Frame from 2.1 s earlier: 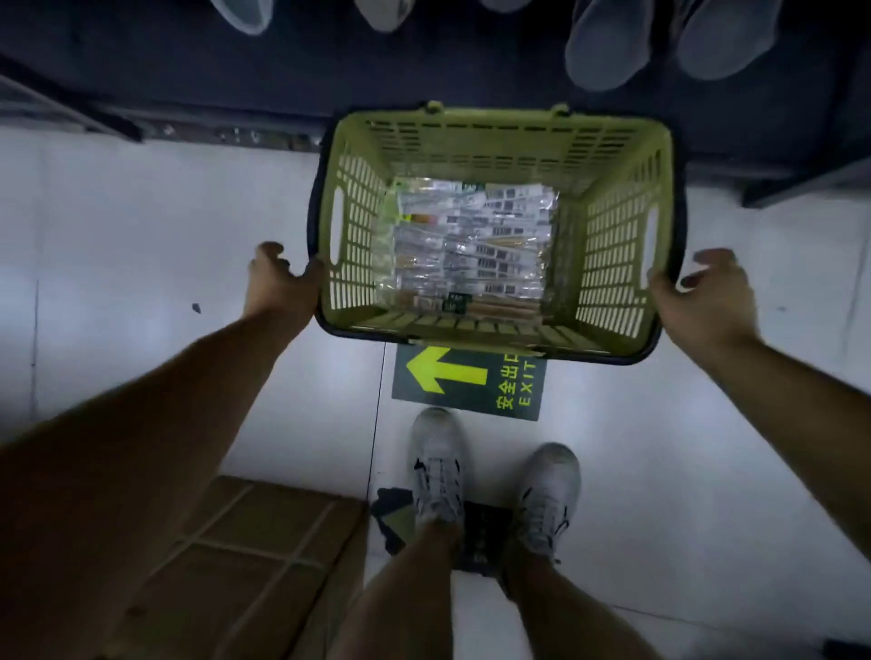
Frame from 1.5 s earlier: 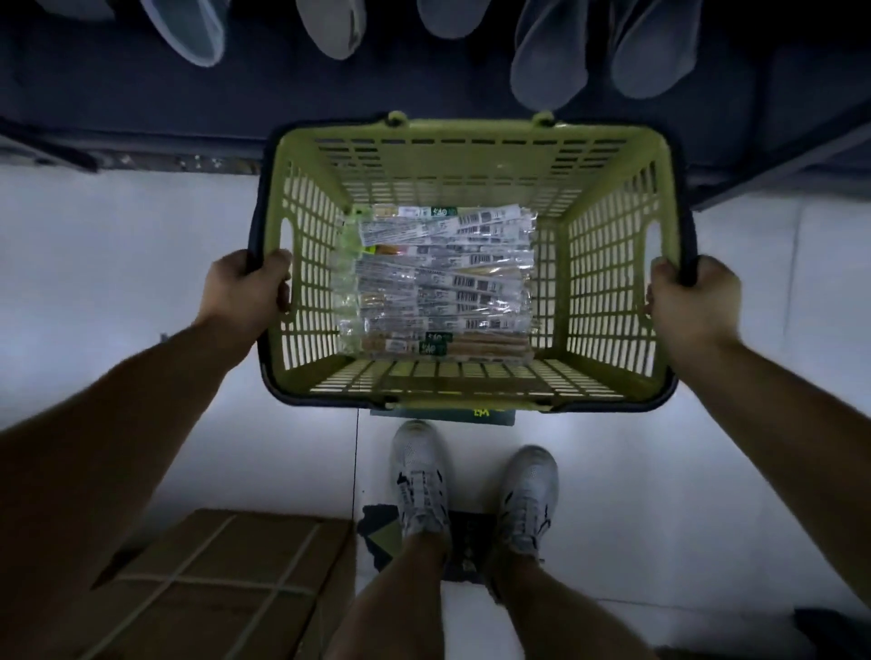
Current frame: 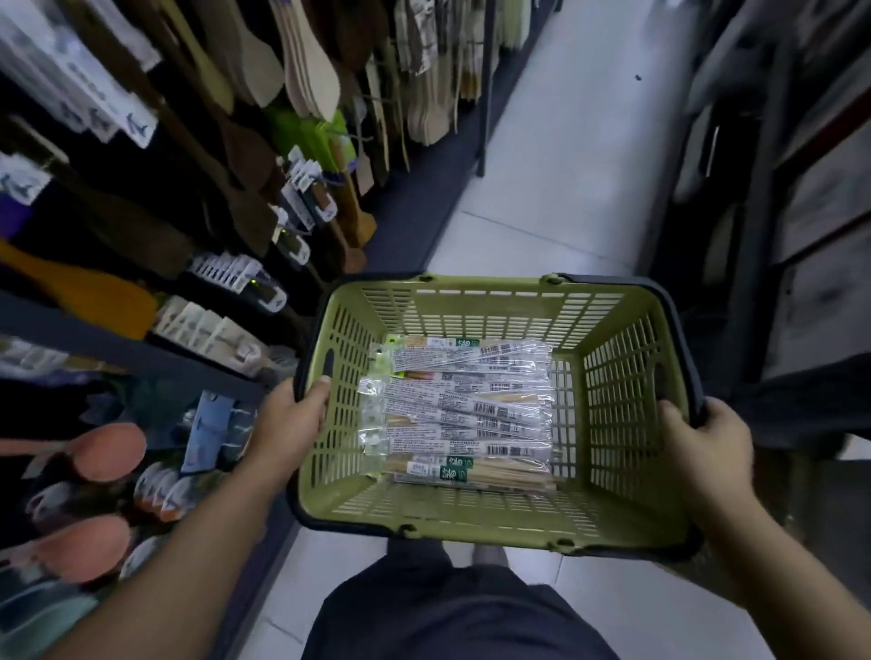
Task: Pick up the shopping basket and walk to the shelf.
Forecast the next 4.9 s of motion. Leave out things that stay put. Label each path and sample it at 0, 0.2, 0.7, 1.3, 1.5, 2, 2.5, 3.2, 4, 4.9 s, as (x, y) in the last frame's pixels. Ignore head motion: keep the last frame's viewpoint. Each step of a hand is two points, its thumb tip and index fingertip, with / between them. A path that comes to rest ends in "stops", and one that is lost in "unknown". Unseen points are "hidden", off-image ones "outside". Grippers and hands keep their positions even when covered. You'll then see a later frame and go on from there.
green shopping basket: (498, 414) (506, 336) (564, 167) outside outside outside outside outside outside outside
left hand: (324, 378)/(317, 410) (354, 289)/(347, 311) (441, 108)/(432, 140) outside outside outside outside outside outside outside
right hand: (666, 401)/(665, 401) (668, 341)/(665, 346) (704, 184)/(700, 195) outside outside outside outside outside outside outside

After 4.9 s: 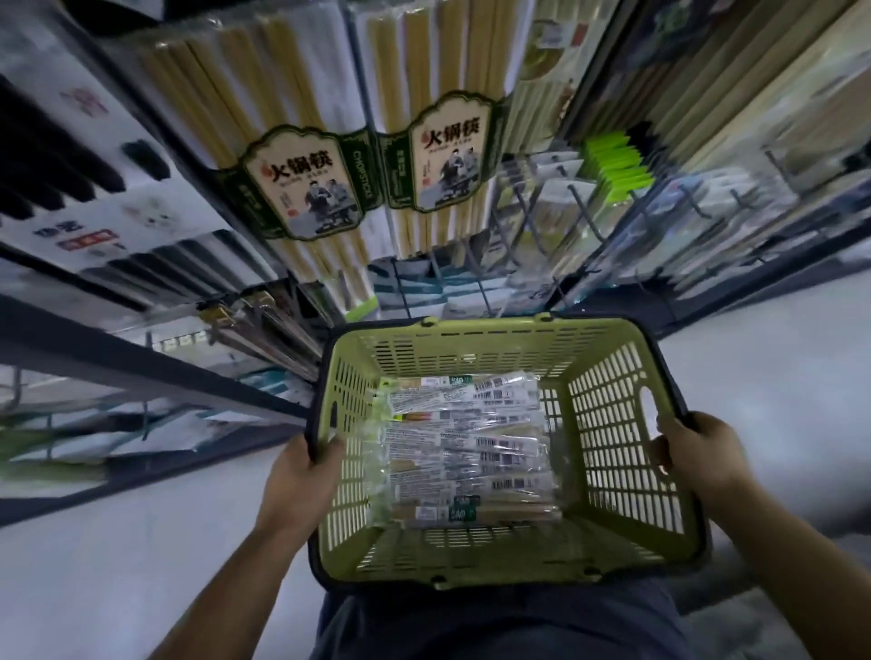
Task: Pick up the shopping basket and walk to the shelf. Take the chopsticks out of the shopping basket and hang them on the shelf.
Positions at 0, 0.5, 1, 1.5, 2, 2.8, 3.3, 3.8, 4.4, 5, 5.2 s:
green shopping basket: (501, 449) (542, 448) (521, 458) (487, 437) (481, 429) (487, 425) stops
bunch of chopstick packs: hidden hidden hidden hidden hidden (451, 440) (455, 439) (437, 443) (417, 454) (422, 455) (426, 456)
left hand: (335, 438)/(330, 461) (425, 484)/(423, 503) (431, 477)/(433, 495) (411, 449)/(408, 461) (406, 446)/(399, 456) (409, 448)/(407, 456) (411, 452)/(406, 459) (438, 437)/(441, 439) (413, 442)/(415, 446) (419, 445)/(422, 448) (430, 433)/(424, 440)
right hand: (665, 421)/(657, 440) (658, 385)/(660, 403) (600, 405)/(601, 418) (549, 401)/(551, 413) (541, 410)/(554, 404) (472, 457)/(459, 430) (479, 443)/(469, 435) (451, 455)/(454, 448) (459, 423)/(452, 407) (458, 426)/(453, 412) (447, 441)/(452, 438)

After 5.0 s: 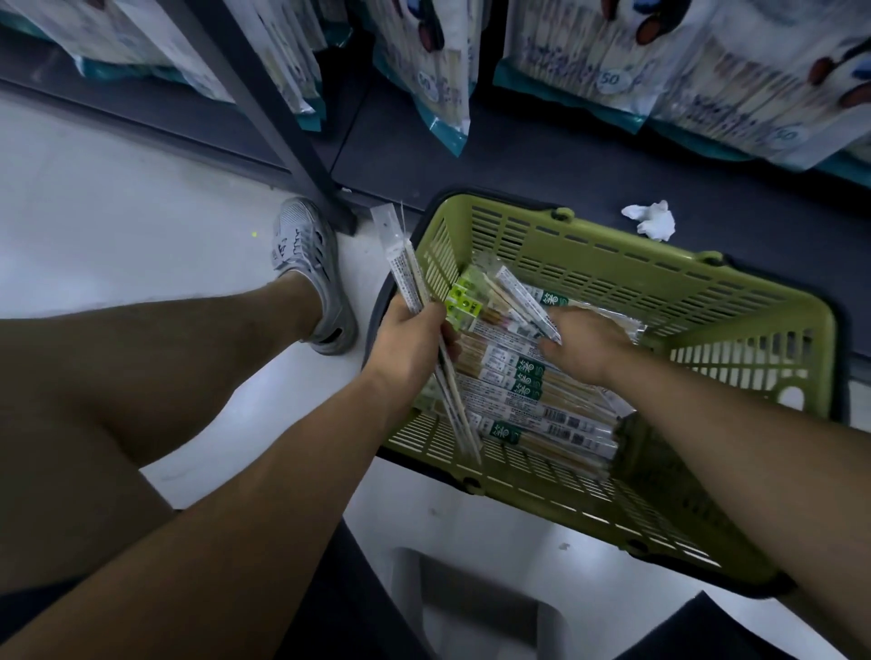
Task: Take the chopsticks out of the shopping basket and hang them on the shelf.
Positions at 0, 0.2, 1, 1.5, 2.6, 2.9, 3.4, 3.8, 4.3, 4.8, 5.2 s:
bunch of chopstick packs: (429, 333) (435, 338) (370, 338) (410, 367) (416, 344) (419, 341) (442, 328) (527, 268) outside hidden hidden
clear chopstick pack with green label: hidden hidden hidden hidden hidden hidden (528, 325) (634, 215) hidden hidden hidden
left hand: (436, 308)/(439, 318) (477, 284)/(455, 304) (374, 301)/(371, 304) (422, 318)/(413, 322) (423, 292)/(413, 287) (427, 292)/(410, 288) (450, 283)/(449, 278) (591, 139)/(578, 134) unknown
right hand: (537, 339)/(544, 312) (502, 342)/(517, 342) (499, 437)/(515, 391) (526, 398)/(536, 398) (527, 395)/(540, 355) (543, 406)/(545, 364) (522, 352)/(531, 328) (605, 265)/(657, 183) unknown

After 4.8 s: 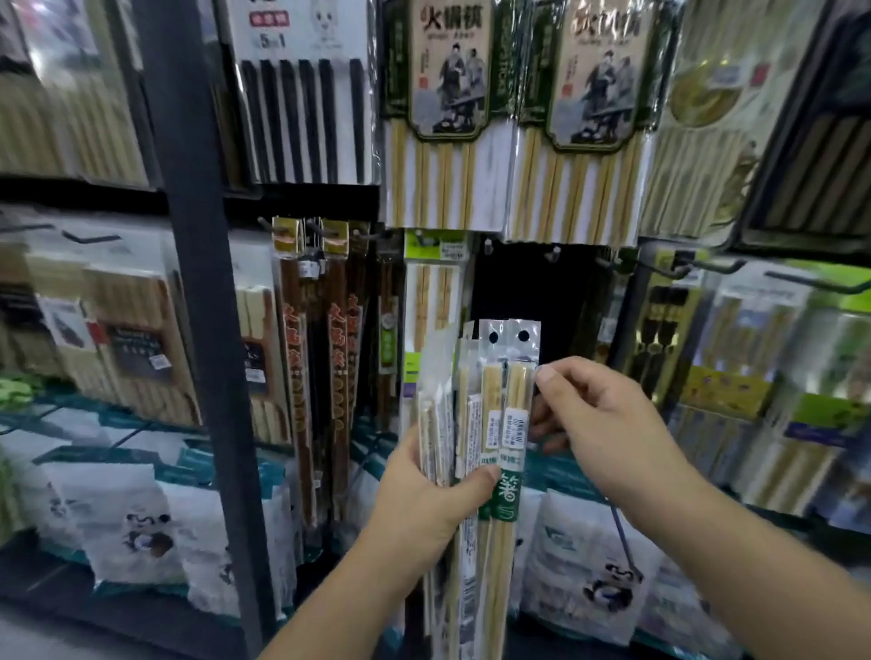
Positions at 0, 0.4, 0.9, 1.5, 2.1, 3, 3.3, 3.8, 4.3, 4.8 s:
bunch of chopstick packs: (456, 490) (432, 464) (419, 462) (417, 459) (416, 459) (399, 453) (400, 457) (405, 460) (415, 461) (404, 451)
clear chopstick pack with green label: (509, 487) (490, 440) (498, 395) (487, 387) (470, 312) (470, 312) (470, 312) hidden hidden hidden
clear chopstick pack with green label: (489, 483) (465, 463) (446, 460) (443, 458) (444, 457) (458, 386) (458, 380) (463, 361) (478, 316) (478, 316)
clear chopstick pack with green label: hidden hidden hidden hidden hidden hidden hidden hidden (459, 475) (483, 401)
left hand: (502, 475)/(468, 425) (479, 444)/(452, 407) (451, 441)/(432, 412) (444, 439)/(423, 408) (453, 431)/(435, 400) (427, 418)/(406, 391) (426, 423)/(410, 395) (431, 424)/(419, 400) (441, 422)/(431, 398) (428, 426)/(423, 411)
right hand: (539, 372)/(523, 390) (494, 319)/(486, 344) (503, 249)/(493, 288) (500, 256)/(495, 298) (435, 333)/(440, 355) (499, 261)/(477, 292) (499, 252)/(490, 285) (491, 269)/(491, 297) (440, 341)/(440, 371) (495, 262)/(493, 308)

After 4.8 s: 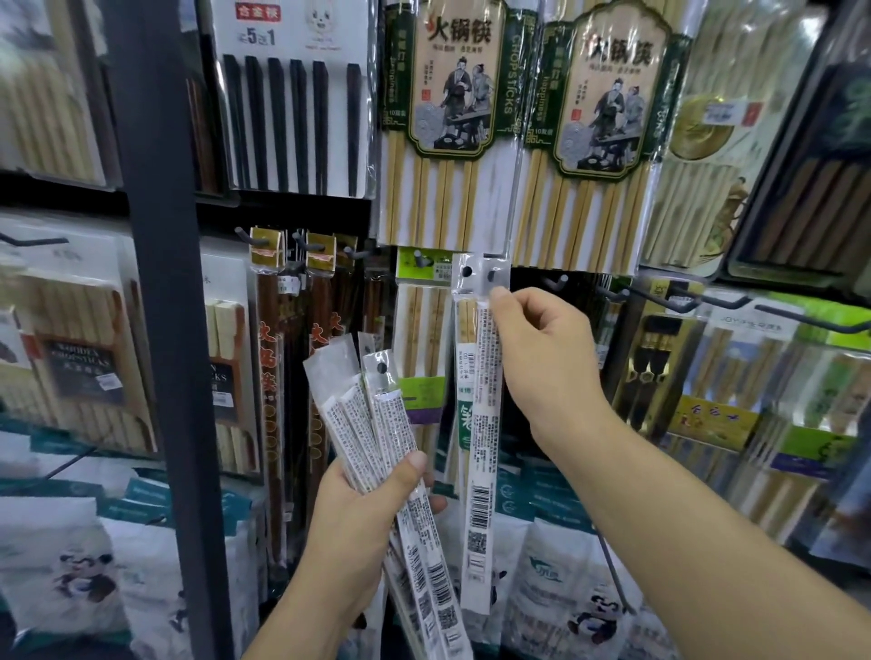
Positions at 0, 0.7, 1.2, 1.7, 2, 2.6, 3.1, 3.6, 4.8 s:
bunch of chopstick packs: (395, 490) (393, 484) (389, 486) (385, 490) (384, 492) (383, 488) (374, 484) (367, 490) (364, 489)
clear chopstick pack with green label: (483, 435) (459, 483) (453, 491) (449, 488) (452, 493) (450, 497) (444, 496) (488, 449) (473, 399)
clear chopstick pack with green label: (465, 422) (435, 469) (430, 478) (429, 475) (432, 483) (432, 486) (423, 474) (407, 484) (406, 481)
left hand: (421, 462)/(415, 444) (445, 458)/(429, 416) (442, 464)/(427, 417) (436, 456)/(425, 411) (435, 454)/(429, 414) (433, 463)/(426, 419) (424, 459)/(412, 418) (411, 457)/(396, 426) (414, 455)/(403, 423)
right hand: (498, 287)/(494, 336) (464, 317)/(459, 360) (454, 338)/(446, 354) (461, 342)/(453, 364) (466, 345)/(455, 365) (461, 346)/(446, 366) (432, 408)/(454, 417) (476, 349)/(479, 380) (477, 318)/(493, 372)

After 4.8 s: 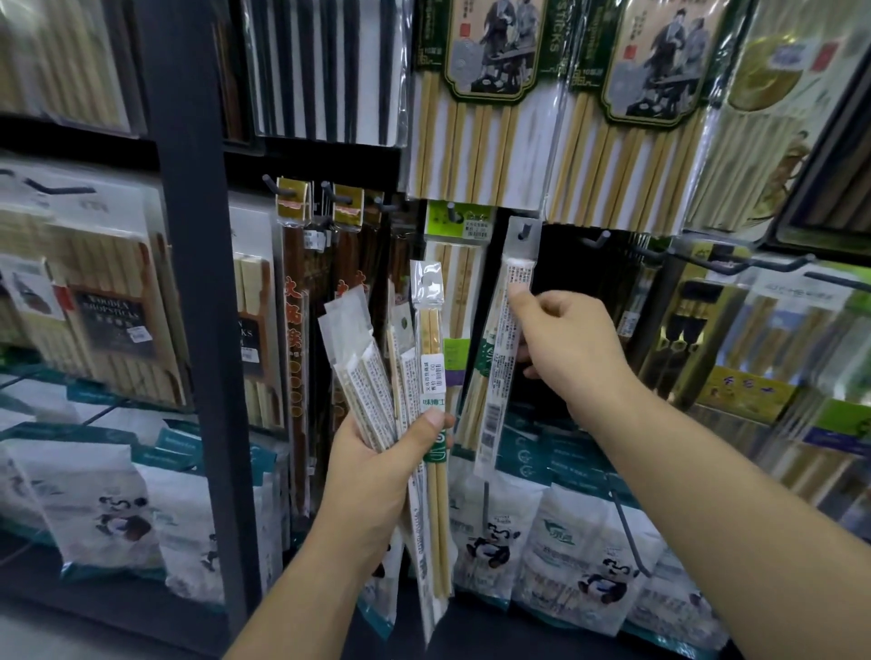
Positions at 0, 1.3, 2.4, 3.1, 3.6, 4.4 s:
bunch of chopstick packs: (392, 442) (406, 446) (411, 452) (405, 449) (410, 437) (413, 451)
clear chopstick pack with green label: (501, 361) (477, 401) hidden hidden hidden hidden
clear chopstick pack with green label: (434, 435) (500, 392) (490, 369) (490, 369) hidden hidden
clear chopstick pack with green label: hidden hidden (516, 393) (506, 390) (491, 371) hidden
clear chopstick pack with green label: hidden hidden (425, 445) (432, 455) (448, 457) (494, 389)
left hand: (442, 411)/(431, 379) (448, 424)/(440, 409) (453, 422)/(448, 411) (461, 418)/(455, 417) (484, 420)/(471, 387) (423, 388)/(431, 409)
right hand: (509, 276)/(521, 334) (517, 269)/(519, 316) (526, 250)/(529, 295) (518, 259)/(520, 307) (469, 316)/(462, 336) (538, 240)/(529, 281)

